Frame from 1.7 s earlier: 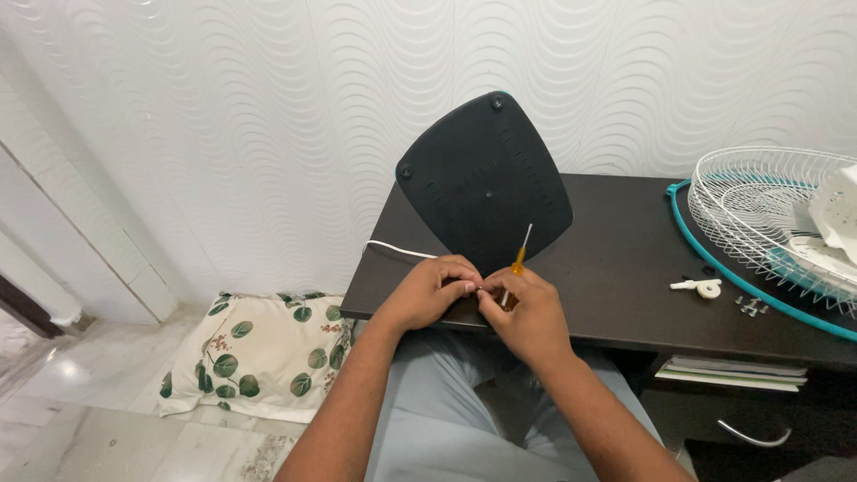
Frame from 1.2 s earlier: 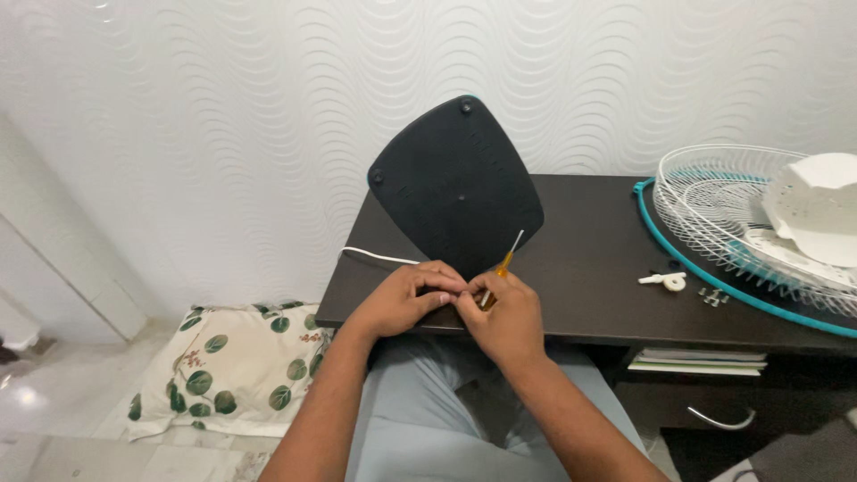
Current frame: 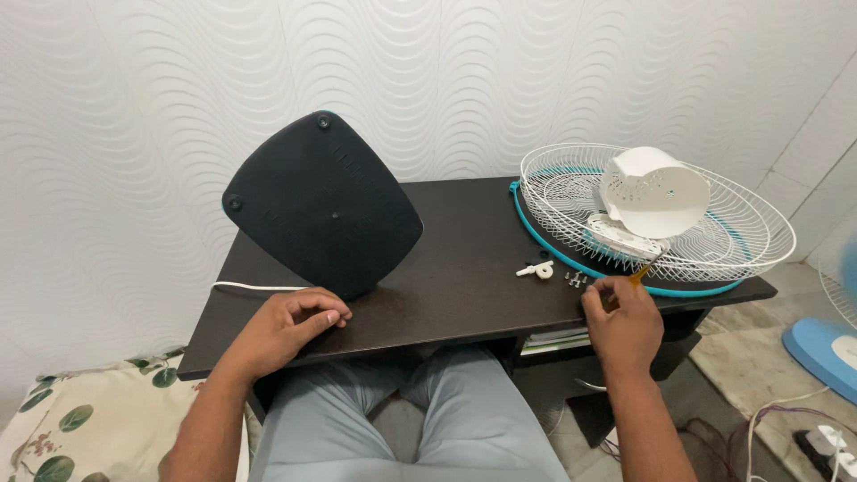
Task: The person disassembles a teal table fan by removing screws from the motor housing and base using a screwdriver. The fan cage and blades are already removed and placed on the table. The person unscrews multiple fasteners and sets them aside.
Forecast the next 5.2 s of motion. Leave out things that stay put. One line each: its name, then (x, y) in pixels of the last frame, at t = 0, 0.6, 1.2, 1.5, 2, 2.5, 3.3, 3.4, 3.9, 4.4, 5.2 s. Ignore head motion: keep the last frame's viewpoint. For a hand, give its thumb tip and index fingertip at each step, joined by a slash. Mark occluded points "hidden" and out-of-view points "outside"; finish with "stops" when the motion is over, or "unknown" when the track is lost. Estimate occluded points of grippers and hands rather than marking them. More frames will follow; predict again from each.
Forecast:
teal table fan body with black base: (325, 205) (325, 205) (325, 205) (325, 205) (325, 205) (324, 213) (366, 221) (372, 224) (358, 236) stops
yellow screwdriver: (639, 274) (640, 274) (646, 287) (624, 294) (484, 253) (443, 248) (474, 236) (482, 238) (389, 263) (347, 321) (351, 323)
left hand: (337, 315)/(345, 319) (337, 316)/(345, 320) (336, 316)/(344, 321) (337, 314)/(345, 320) (324, 300)/(332, 302) (268, 215)/(207, 188) (314, 237)/(311, 229) (323, 244)/(320, 235) (323, 251)/(332, 253) stops
right hand: (590, 290)/(599, 291) (589, 288)/(596, 286) (596, 295)/(601, 290) (574, 297)/(579, 291) (431, 257)/(453, 244) (398, 262)/(415, 275) (436, 250)/(460, 209) (446, 245)/(465, 208) (391, 295)/(397, 236) (369, 327)/(352, 314) (345, 340)/(336, 317)

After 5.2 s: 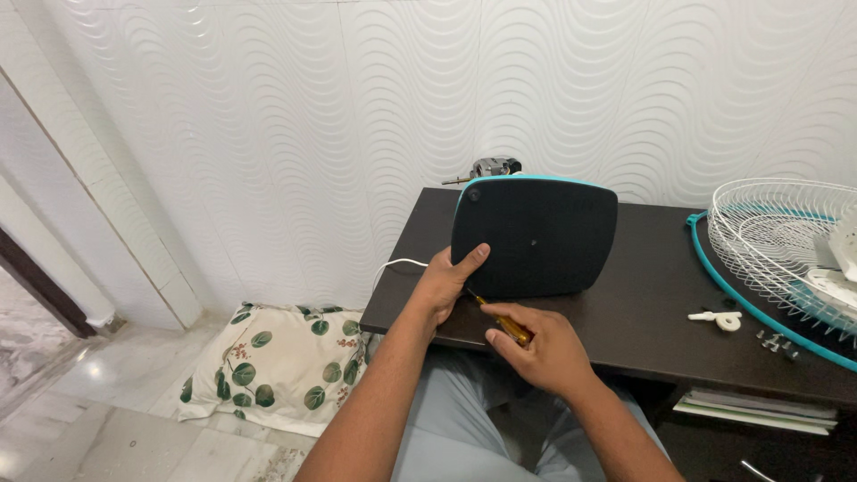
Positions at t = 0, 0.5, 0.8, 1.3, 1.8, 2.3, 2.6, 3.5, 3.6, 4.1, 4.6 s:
yellow screwdriver: (501, 320) (502, 320) (497, 315) (483, 304) (480, 307) (480, 298) (479, 298) (477, 299) (476, 296) (478, 299) hidden
right hand: (493, 334)/(486, 311) (497, 327)/(489, 301) (494, 325)/(494, 299) (481, 312)/(497, 319) (474, 315)/(492, 309) (478, 306)/(491, 312) (484, 299)/(490, 321) (483, 319)/(488, 320) (480, 315)/(484, 320) (483, 304)/(472, 316) (475, 318)/(482, 318)

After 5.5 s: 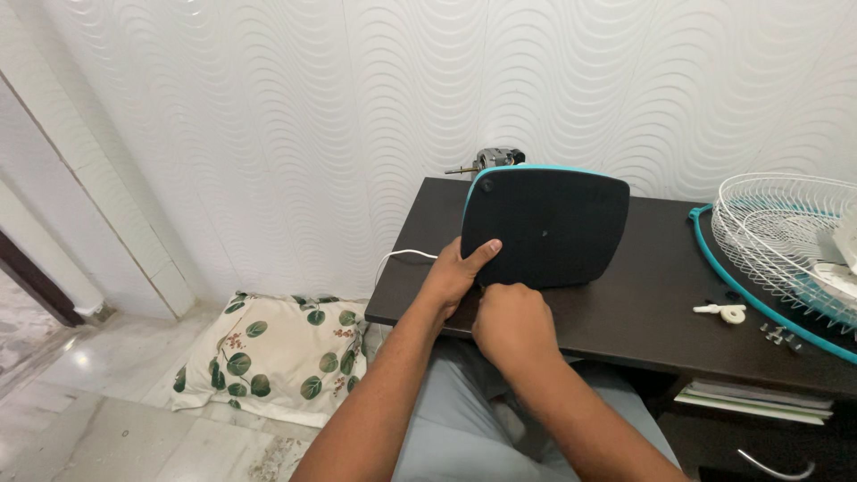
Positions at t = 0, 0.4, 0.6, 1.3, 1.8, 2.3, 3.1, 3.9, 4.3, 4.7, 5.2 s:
yellow screwdriver: hidden (482, 289) (497, 309) (481, 289) (480, 292) (482, 292) (488, 304) (492, 296) (492, 298) (486, 302) (530, 306)
right hand: (482, 302)/(492, 311) (490, 296)/(480, 313) (496, 292)/(479, 298) (480, 296)/(493, 298) (481, 301)/(488, 289) (481, 302)/(489, 305) (479, 310)/(492, 300) (489, 303)/(497, 302) (489, 307)/(498, 305) (479, 313)/(485, 297) (542, 315)/(544, 303)

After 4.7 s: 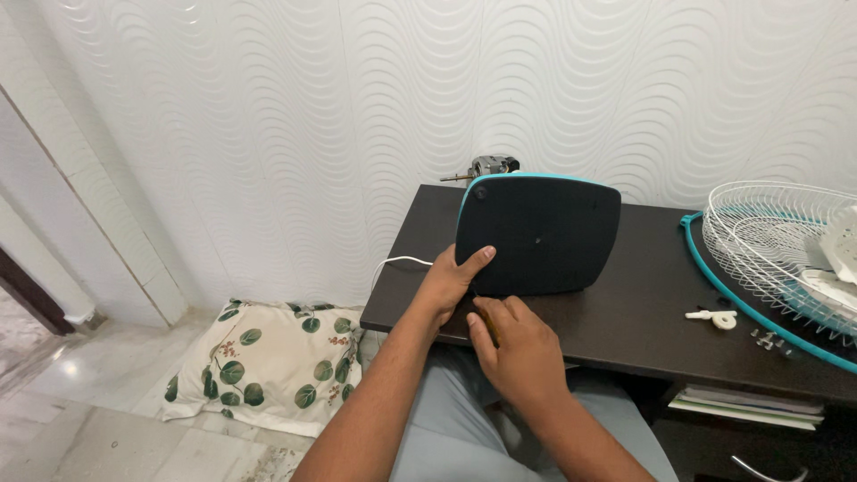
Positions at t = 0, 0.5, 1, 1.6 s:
yellow screwdriver: (481, 309) (525, 313) (548, 316) (548, 316)
dark drawer with metal handle: (765, 462) (765, 462) (765, 462) outside
right hand: (474, 320)/(480, 304) (537, 322)/(539, 310) (699, 434)/(700, 438) outside

